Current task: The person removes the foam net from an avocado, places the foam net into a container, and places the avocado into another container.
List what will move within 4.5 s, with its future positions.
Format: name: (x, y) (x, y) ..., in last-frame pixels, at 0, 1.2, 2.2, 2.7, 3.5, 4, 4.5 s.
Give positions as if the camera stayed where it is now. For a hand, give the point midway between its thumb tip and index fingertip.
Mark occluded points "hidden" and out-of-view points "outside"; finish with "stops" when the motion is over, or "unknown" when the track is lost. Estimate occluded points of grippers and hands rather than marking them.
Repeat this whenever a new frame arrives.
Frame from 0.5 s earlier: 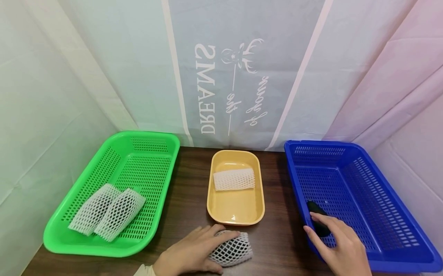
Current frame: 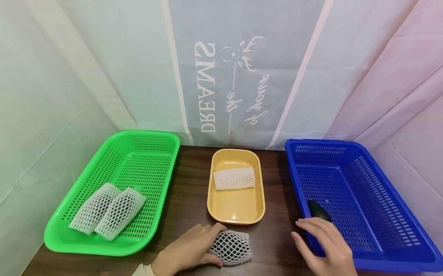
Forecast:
dark green avocado: (228, 248) (231, 247) (239, 246) (240, 247) (244, 244) (254, 240) (266, 229)
white foam net: (230, 248) (228, 247) (229, 246) (228, 246) (229, 244) (224, 237) (220, 225)
left hand: (228, 252) (224, 252) (223, 249) (222, 251) (221, 246) (214, 238) (209, 225)
right hand: (300, 233) (251, 248) (241, 246) (242, 248) (245, 246) (255, 241) (269, 230)

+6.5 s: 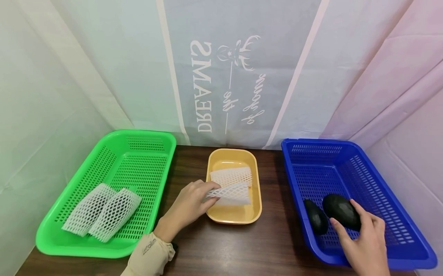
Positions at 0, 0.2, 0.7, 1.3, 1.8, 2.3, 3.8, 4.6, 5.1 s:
dark green avocado: (342, 212) (342, 212) (342, 216) (340, 220) (338, 223) (338, 223) (341, 226) (348, 226) (360, 220)
white foam net: (230, 193) (232, 193) (236, 191) (239, 189) (238, 188) (237, 188) (236, 191) (236, 192) (232, 195)
left hand: (222, 196) (224, 197) (229, 193) (232, 189) (232, 187) (232, 185) (232, 187) (231, 186) (227, 185)
right hand: (352, 212) (352, 212) (349, 214) (348, 219) (347, 225) (346, 227) (343, 220) (339, 220) (329, 222)

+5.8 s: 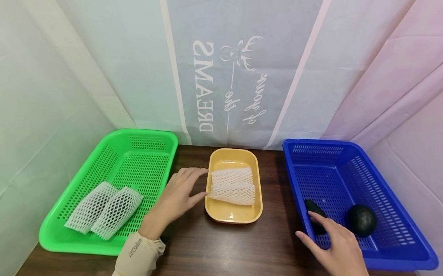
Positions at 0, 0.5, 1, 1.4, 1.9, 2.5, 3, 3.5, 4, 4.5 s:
left hand: (210, 183) (195, 184) (187, 188) (173, 183) (157, 175) (146, 179) (142, 189) (137, 195) (134, 202) (133, 202)

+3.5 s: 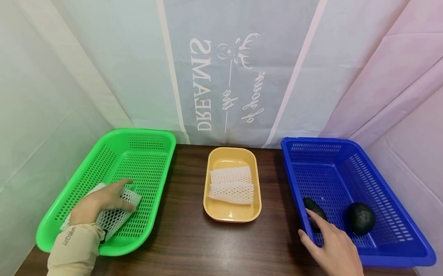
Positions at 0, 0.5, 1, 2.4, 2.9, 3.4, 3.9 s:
dark green avocado: (115, 216) (116, 215) (118, 213) (133, 190) (138, 183) (143, 179) (154, 180)
white foam net: (116, 216) (117, 215) (121, 211) (138, 188) (143, 182) (148, 177) (159, 180)
left hand: (135, 195) (133, 202) (131, 202) (141, 188) (141, 186) (145, 180) (155, 181)

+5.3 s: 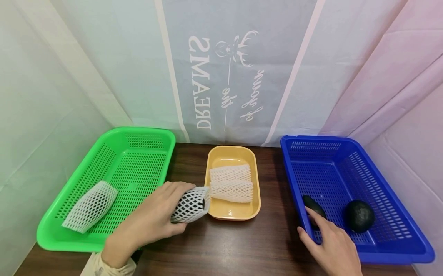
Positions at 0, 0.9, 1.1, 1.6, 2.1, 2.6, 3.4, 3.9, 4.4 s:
dark green avocado: (187, 205) (209, 225) (214, 231) (223, 240) (226, 242) (229, 243) (229, 245) (227, 242) (226, 241)
white foam net: (190, 205) (212, 224) (216, 231) (226, 240) (228, 242) (232, 243) (231, 245) (229, 242) (226, 241)
left hand: (192, 207) (213, 228) (217, 233) (227, 243) (230, 245) (234, 247) (235, 249) (230, 245) (223, 242)
right hand: (306, 221) (306, 221) (306, 221) (306, 220) (306, 220) (305, 219) (285, 226) (273, 231) (264, 233)

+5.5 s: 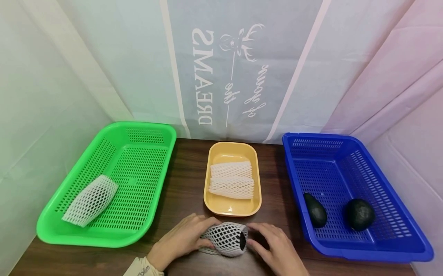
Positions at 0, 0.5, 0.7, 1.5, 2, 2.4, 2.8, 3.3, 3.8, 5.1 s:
dark green avocado: (228, 238) (229, 238) (230, 239) (238, 242) (242, 242) (249, 240) (257, 233) (269, 222) (307, 212) (346, 212)
white foam net: (226, 238) (224, 238) (225, 239) (226, 241) (227, 240) (226, 237) (223, 229) (221, 225) (220, 216) (233, 202)
left hand: (220, 240) (220, 240) (220, 240) (220, 242) (219, 240) (216, 239) (211, 230) (208, 221) (207, 212) (221, 199)
right hand: (251, 237) (249, 239) (248, 241) (241, 244) (244, 244) (245, 243) (260, 235) (277, 227) (315, 217) (359, 214)

